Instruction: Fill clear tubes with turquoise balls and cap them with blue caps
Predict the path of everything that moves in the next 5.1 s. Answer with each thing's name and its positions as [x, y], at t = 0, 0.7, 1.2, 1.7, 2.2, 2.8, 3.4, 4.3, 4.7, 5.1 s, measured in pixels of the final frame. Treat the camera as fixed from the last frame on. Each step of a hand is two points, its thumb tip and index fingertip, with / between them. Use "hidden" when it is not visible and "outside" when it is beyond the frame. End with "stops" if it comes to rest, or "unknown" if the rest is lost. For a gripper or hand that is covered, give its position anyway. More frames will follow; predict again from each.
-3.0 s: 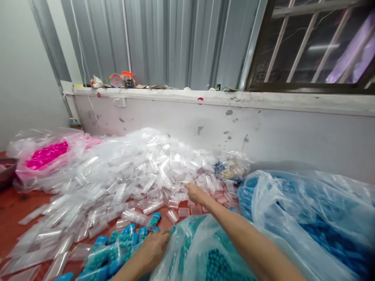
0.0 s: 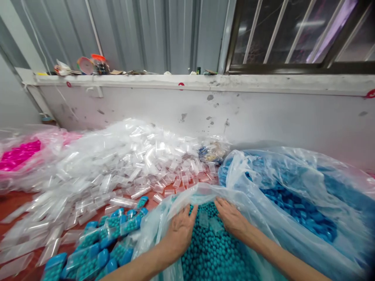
handful of empty clear tubes: hidden [181, 181] [181, 181] [196, 170] [201, 212] [195, 231] stops
bundle of clear tubes: hidden hidden hidden hidden hidden hidden [199, 274] [204, 275] outside outside
right hand: [222, 214]/[211, 205] [197, 171]/[198, 174] [182, 166]/[182, 170] [198, 154]/[197, 154] [206, 196]/[203, 188] [216, 269]/[211, 271] [212, 246]/[208, 233] [230, 262]/[223, 258] outside [209, 275]/[200, 266]

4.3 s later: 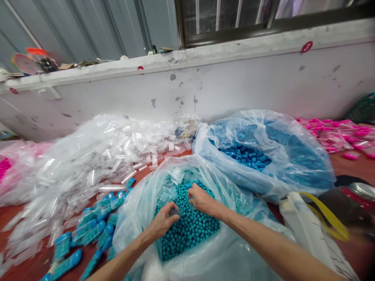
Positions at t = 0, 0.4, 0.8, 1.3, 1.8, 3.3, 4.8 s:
bundle of clear tubes: [174, 212] [178, 216] [177, 221] [175, 227] [175, 226] [177, 228] [173, 241]
left hand: [178, 216]/[179, 213] [179, 224]/[180, 216] [177, 253]/[183, 238] [172, 242]/[177, 227] [172, 239]/[177, 219] [180, 233]/[181, 210] [165, 252]/[174, 232]
right hand: [193, 201]/[189, 201] [189, 215]/[186, 222] [176, 211]/[171, 209] [180, 220]/[173, 220] [186, 218]/[183, 223] [183, 234]/[173, 217] [202, 240]/[200, 244]

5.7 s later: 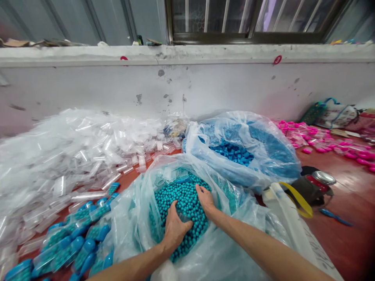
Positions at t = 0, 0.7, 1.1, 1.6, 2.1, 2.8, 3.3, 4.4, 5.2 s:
bundle of clear tubes: [183, 219] [180, 218] [181, 223] [182, 223] [176, 254] [171, 245] hidden hidden hidden
handful of turquoise balls: [196, 199] [183, 207] [182, 213] [184, 213] [177, 246] [173, 237] hidden hidden hidden
left hand: [187, 221]/[175, 201] [189, 215]/[178, 196] [193, 228]/[176, 198] [185, 233]/[177, 198] [170, 276]/[171, 226] [163, 258]/[173, 228] [160, 190]/[168, 183] [163, 216]/[172, 207] [175, 207]/[178, 203]
right hand: [197, 185]/[194, 188] [182, 198]/[180, 191] [179, 220]/[174, 204] [191, 227]/[177, 202] [187, 277]/[173, 233] [181, 259]/[171, 250] [176, 183]/[172, 183] [186, 222]/[179, 222] [183, 199]/[180, 201]

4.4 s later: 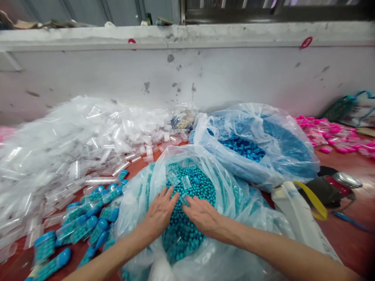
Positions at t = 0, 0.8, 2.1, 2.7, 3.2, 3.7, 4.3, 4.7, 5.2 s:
bundle of clear tubes: hidden [184, 192] [184, 188] [185, 188] [182, 189] [174, 198] [176, 200] [180, 199] [181, 203]
left hand: [171, 205]/[180, 197] [183, 197]/[185, 194] [185, 193]/[182, 194] [184, 193]/[182, 191] [186, 190]/[182, 182] [174, 194]/[174, 191] [175, 207]/[176, 191] [176, 210]/[181, 195] [178, 213]/[182, 194]
right hand: [193, 212]/[186, 212] [190, 190]/[187, 192] [193, 183]/[187, 181] [192, 190]/[192, 189] [187, 196]/[186, 200] [185, 203]/[183, 199] [175, 177]/[176, 172] [182, 187]/[182, 187] [168, 179]/[168, 174]

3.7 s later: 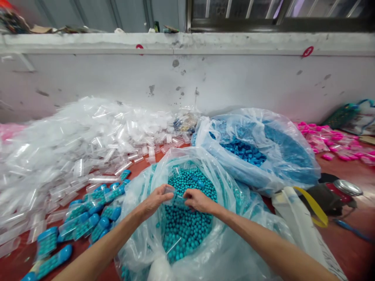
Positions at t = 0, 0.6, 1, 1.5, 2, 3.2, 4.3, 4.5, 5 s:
bundle of clear tubes: [175, 199] [177, 201] [181, 200] [181, 204] [183, 203] [186, 201] [179, 189] stops
left hand: [175, 195]/[175, 191] [176, 208]/[177, 192] [176, 211]/[182, 196] [178, 214]/[183, 195] [178, 212]/[184, 196] [183, 210]/[188, 193] [181, 197]/[175, 176] [183, 196]/[174, 176] [184, 194]/[172, 176]
right hand: [185, 204]/[183, 201] [176, 178]/[177, 174] [183, 188]/[182, 188] [169, 180]/[169, 175] [187, 191]/[185, 192] [187, 187]/[183, 189] [197, 163]/[195, 169] [196, 162]/[194, 169] unknown

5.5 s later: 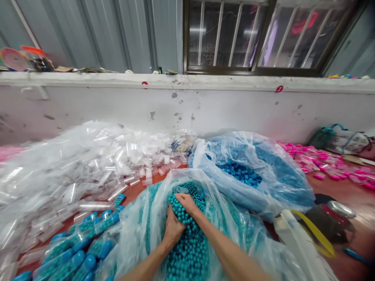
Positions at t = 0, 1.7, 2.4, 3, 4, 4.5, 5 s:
bundle of clear tubes: [179, 216] [178, 226] [202, 240] outside hidden hidden hidden
handful of turquoise balls: [179, 208] [180, 216] [203, 230] hidden hidden hidden hidden
left hand: [185, 220]/[175, 199] [190, 231]/[185, 207] unknown
right hand: [174, 199]/[171, 198] [179, 209]/[178, 204] [196, 213]/[197, 209] [212, 263]/[214, 278] [211, 265]/[205, 258] [217, 274]/[215, 275] [223, 269]/[216, 267]

